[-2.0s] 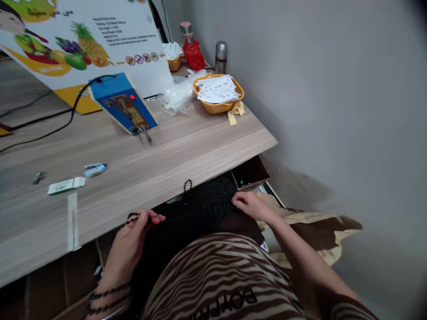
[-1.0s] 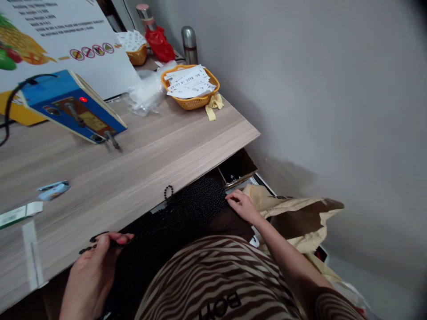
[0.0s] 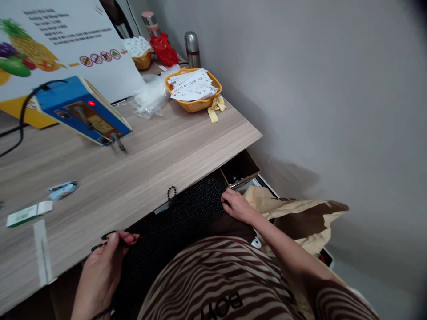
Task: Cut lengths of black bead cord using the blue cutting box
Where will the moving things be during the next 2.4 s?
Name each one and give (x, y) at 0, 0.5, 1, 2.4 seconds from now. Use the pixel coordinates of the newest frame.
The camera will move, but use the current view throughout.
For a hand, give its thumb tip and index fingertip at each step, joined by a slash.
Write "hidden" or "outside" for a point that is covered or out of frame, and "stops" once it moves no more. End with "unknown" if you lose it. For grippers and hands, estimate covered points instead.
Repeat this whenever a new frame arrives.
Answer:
long black bead cord: (181, 220) (211, 210) (215, 197) (221, 200)
left hand: (121, 233)/(128, 237) (152, 238)/(146, 237) (204, 224)/(198, 230) (172, 218)/(178, 213)
right hand: (226, 204)/(222, 204) (227, 206)/(226, 205) (229, 183)/(229, 184) (238, 194)/(232, 184)

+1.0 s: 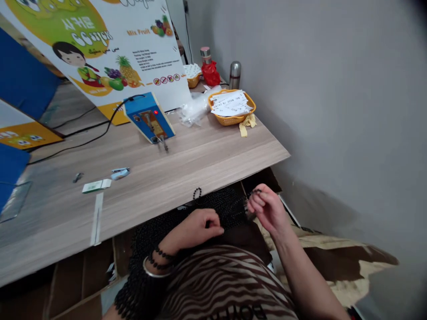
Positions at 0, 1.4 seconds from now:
left hand: (227, 227)/(219, 232) (197, 215)/(202, 212)
right hand: (256, 194)/(256, 195) (263, 207)/(258, 196)

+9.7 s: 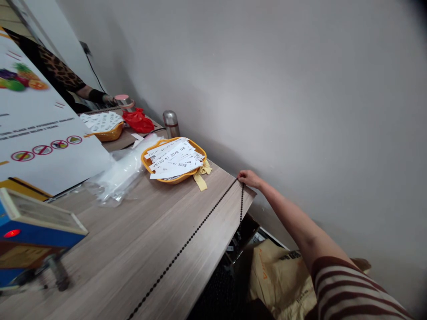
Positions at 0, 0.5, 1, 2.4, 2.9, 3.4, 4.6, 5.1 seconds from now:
long black bead cord: (193, 235) (190, 241) outside outside hidden outside (74, 298) (68, 296)
right hand: (241, 180)/(238, 180) (240, 180)/(238, 181) outside outside unknown

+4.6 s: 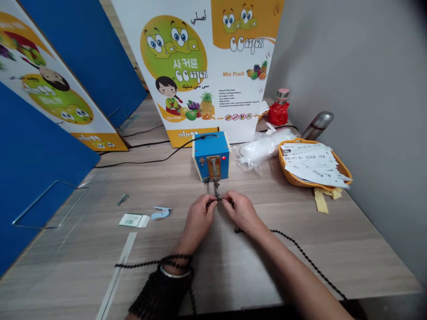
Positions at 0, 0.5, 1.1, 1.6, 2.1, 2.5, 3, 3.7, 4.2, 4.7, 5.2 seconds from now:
long black bead cord: (230, 206) (227, 202) (282, 244) (262, 283) stops
short length of black bead cord: hidden hidden (159, 273) (201, 281) (238, 260) (218, 268) (218, 263) (214, 237) stops
left hand: (215, 202)/(217, 202) (212, 197)/(214, 198) (258, 319)/(265, 316) outside outside (201, 263)/(204, 258) (208, 232)/(209, 231) (213, 197)/(215, 198) (214, 196)/(216, 198) (214, 196)/(217, 198) (215, 200)/(218, 201)
right hand: (225, 201)/(223, 203) (222, 196)/(221, 199) (212, 232)/(213, 235) (216, 239)/(215, 240) (252, 215)/(246, 211) (242, 243)/(231, 243) (235, 245)/(235, 246) (224, 194)/(223, 197) (221, 193)/(221, 196) (221, 193)/(221, 196) (221, 196)/(222, 200)

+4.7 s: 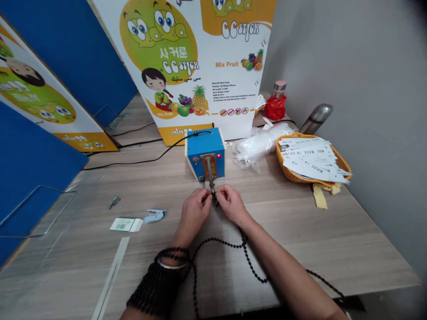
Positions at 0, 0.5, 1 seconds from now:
left hand: (210, 197)/(213, 199) (211, 200)/(214, 202) (214, 219)/(219, 221)
right hand: (217, 193)/(217, 196) (217, 196)/(218, 200) (224, 204)/(225, 208)

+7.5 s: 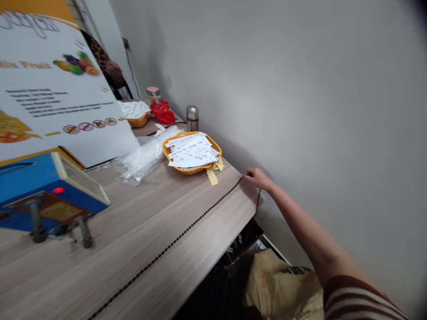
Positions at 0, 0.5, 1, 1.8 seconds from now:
long black bead cord: (181, 236) outside (46, 288) (75, 255)
right hand: (245, 177)/(244, 180) outside (60, 277)/(58, 283) (84, 248)/(84, 251)

